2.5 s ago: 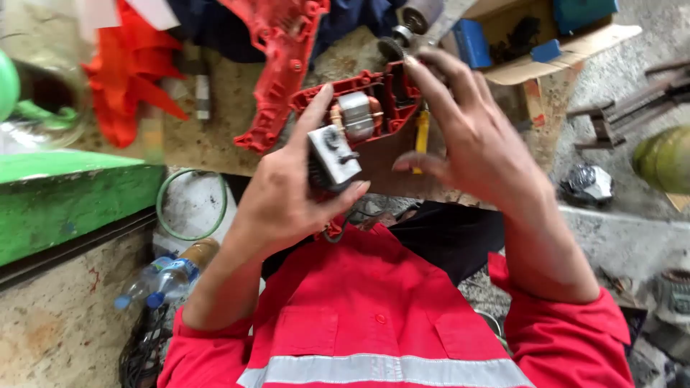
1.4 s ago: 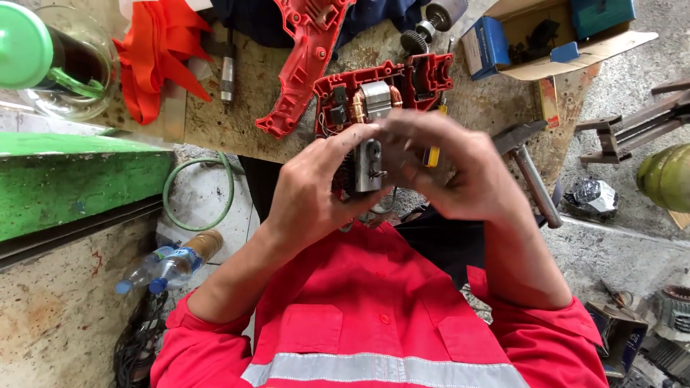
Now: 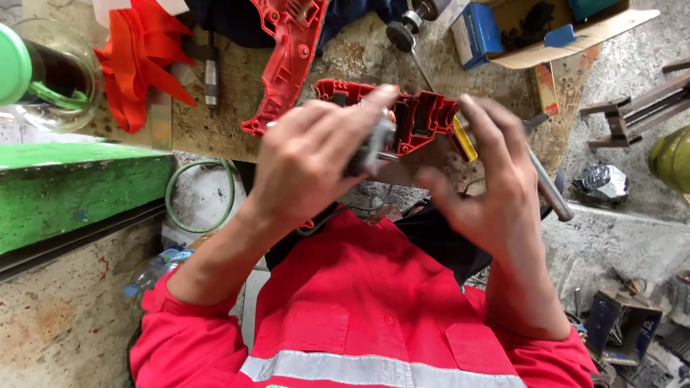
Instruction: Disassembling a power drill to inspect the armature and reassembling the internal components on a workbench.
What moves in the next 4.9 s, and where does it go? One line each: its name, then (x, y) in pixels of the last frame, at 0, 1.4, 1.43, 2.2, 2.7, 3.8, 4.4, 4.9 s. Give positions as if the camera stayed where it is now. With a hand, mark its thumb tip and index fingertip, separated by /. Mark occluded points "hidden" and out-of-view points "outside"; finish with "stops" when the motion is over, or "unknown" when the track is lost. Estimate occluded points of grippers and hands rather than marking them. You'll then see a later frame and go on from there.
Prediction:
red drill housing half with stator: (401, 112) (401, 112) (401, 112) (367, 123) (363, 123) stops
armature with fan and metal plate: (372, 145) (409, 195) (409, 196) (459, 161) (464, 156) (461, 154) stops
left hand: (384, 138)/(386, 96) (374, 201)/(371, 165) (375, 201)/(373, 165) (340, 115)/(330, 89) (321, 125)/(324, 91) (312, 98)/(326, 99) (318, 107)/(318, 74) (312, 115)/(308, 84)
right hand: (423, 173)/(466, 98) (431, 243)/(431, 166) (430, 242)/(431, 173) (467, 200)/(489, 153) (468, 194)/(493, 148) (463, 192)/(490, 146) stops

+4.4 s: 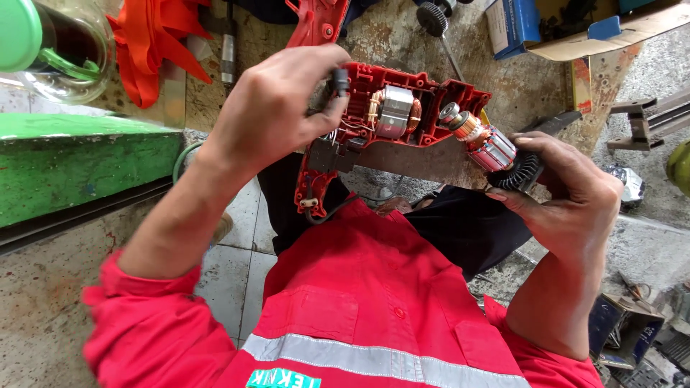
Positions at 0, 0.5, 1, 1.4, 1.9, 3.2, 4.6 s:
red drill housing half with stator: (390, 111) (390, 113) (383, 125) (402, 129) (415, 145) (438, 128) (431, 129)
armature with fan and metal plate: (491, 149) (487, 150) (484, 144) (495, 113) (487, 113) (491, 89) (472, 150)
left hand: (343, 93)/(347, 56) (337, 101)/(336, 67) (318, 106)/(320, 73) (370, 92)/(381, 53) (379, 99)/(386, 61) (424, 166)/(436, 98) (419, 154)/(436, 99)
right hand: (489, 194)/(523, 142) (485, 194)/(518, 144) (481, 187)/(515, 138) (483, 158)/(527, 106) (468, 153)/(516, 119) (470, 130)/(521, 101) (488, 185)/(506, 139)

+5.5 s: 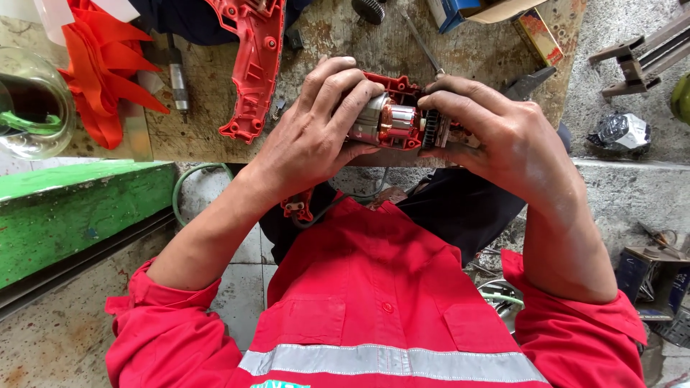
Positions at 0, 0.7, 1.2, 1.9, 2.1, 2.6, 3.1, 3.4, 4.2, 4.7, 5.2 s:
red drill housing half with stator: (372, 114) (370, 116) (366, 112) (372, 106) (372, 106) (374, 107) (373, 104) stops
armature with fan and metal plate: (403, 120) (405, 123) (403, 119) (406, 111) (405, 109) (406, 111) (404, 106) (389, 105) stops
left hand: (382, 144)/(377, 86) (381, 145)/(380, 87) (378, 143)/(341, 41) (382, 133)/(374, 68) (385, 129)/(381, 69) (391, 135)/(388, 71) (356, 146)/(310, 35) (312, 104)/(313, 73) (319, 105)/(317, 83) stops
right hand: (426, 152)/(426, 100) (414, 147)/(411, 97) (405, 145)/(410, 95) (397, 143)/(413, 67) (407, 141)/(423, 64) (409, 130)/(429, 70) (417, 126)/(426, 65) (413, 123)/(425, 70) (412, 121)/(426, 73) (406, 123)/(426, 73) (415, 115)/(428, 73)

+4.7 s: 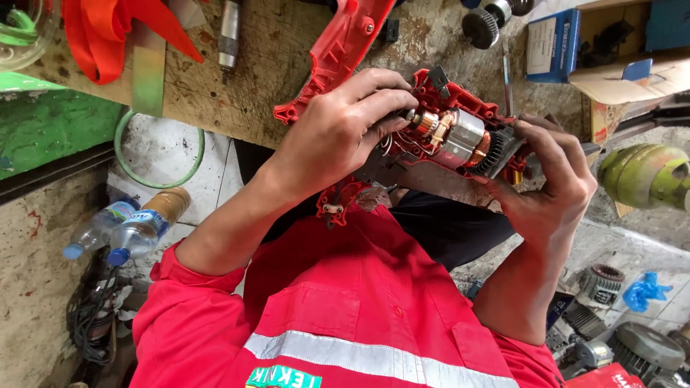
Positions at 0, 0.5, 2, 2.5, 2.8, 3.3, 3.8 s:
red drill housing half with stator: (453, 136) (455, 136) (485, 117) (483, 138) (484, 142) (481, 141) (467, 137)
armature with fan and metal plate: (477, 147) (478, 147) (495, 143) (495, 149) stops
left hand: (405, 121)/(414, 102) (408, 118)/(414, 101) (473, 148)/(495, 96) (470, 170)/(495, 112) (476, 174)/(502, 116) (461, 168)/(500, 115) (439, 165)/(485, 90)
right hand: (475, 164)/(518, 125) (486, 159)/(522, 128) (501, 163)/(540, 115) (489, 174)/(533, 120) (495, 173)/(534, 124) (497, 170)/(533, 125) (487, 174)/(529, 123)

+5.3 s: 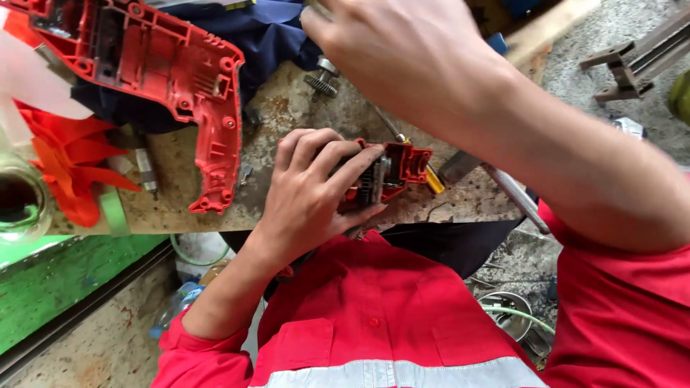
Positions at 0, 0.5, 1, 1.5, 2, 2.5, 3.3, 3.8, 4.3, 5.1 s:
red drill housing half with stator: (361, 178) (365, 175) (364, 180) (345, 165) (345, 165) (345, 165) (345, 165) (345, 165) (351, 190) (357, 190)
drill chuck with spindle and gear: (327, 68) (402, 102) (474, 134) (541, 164) (503, 182) (503, 190) (501, 177) (454, 187) (434, 176) (423, 169)
blue cardboard box: (528, 27) (528, 27) (528, 27) (528, 27) (478, 28) (480, 62) (476, 69) (466, 66) stops
left hand: (385, 200)/(377, 147) (394, 198)/(380, 131) (392, 208)/(384, 148) (375, 160)/(382, 122) (423, 106)/(395, 47) (412, 108)/(365, 60) (402, 102)/(381, 53) (395, 203)/(391, 122) (385, 208)/(381, 157) (387, 203)/(377, 158)

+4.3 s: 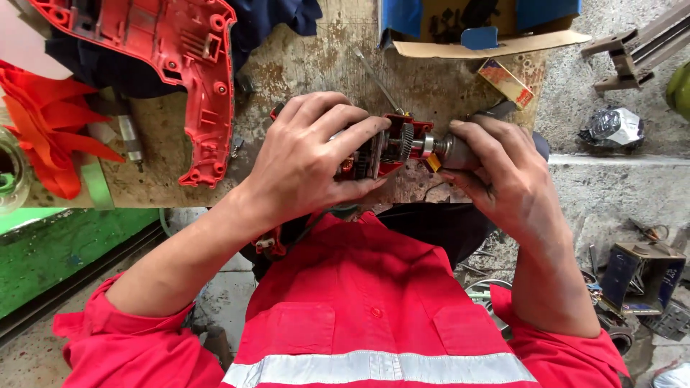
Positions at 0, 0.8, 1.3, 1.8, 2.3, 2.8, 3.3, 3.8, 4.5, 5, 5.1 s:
red drill housing half with stator: (350, 156) (356, 155) (358, 152) (354, 149) (351, 148) (328, 151) (325, 145) (321, 143) (327, 136) stops
armature with fan and metal plate: (363, 160) (364, 158) (366, 157) (364, 155) (364, 155) (358, 153) (357, 151) (353, 145) (358, 142) stops
drill chuck with spindle and gear: (437, 148) (430, 141) (425, 142) (427, 135) (426, 135) (425, 133) (395, 156) hidden hidden hidden hidden
left hand: (386, 176)/(383, 120) (388, 170)/(380, 120) (390, 168)/(387, 119) (389, 167)/(385, 116) (388, 169)/(378, 114) (355, 184)/(339, 111) (348, 177)/(320, 104) (340, 164)/(323, 117) (339, 155)/(326, 112) (332, 152)/(331, 115) (331, 151)/(331, 116)
right hand: (444, 171)/(460, 123) (446, 150)/(449, 122) (437, 161)/(444, 120) (440, 163)/(449, 114) (441, 158)/(444, 115) (436, 156)/(439, 111) (363, 172)/(373, 111) (367, 162)/(377, 109) (367, 163)/(380, 112) (372, 173)/(384, 116) (373, 173)/(385, 116)

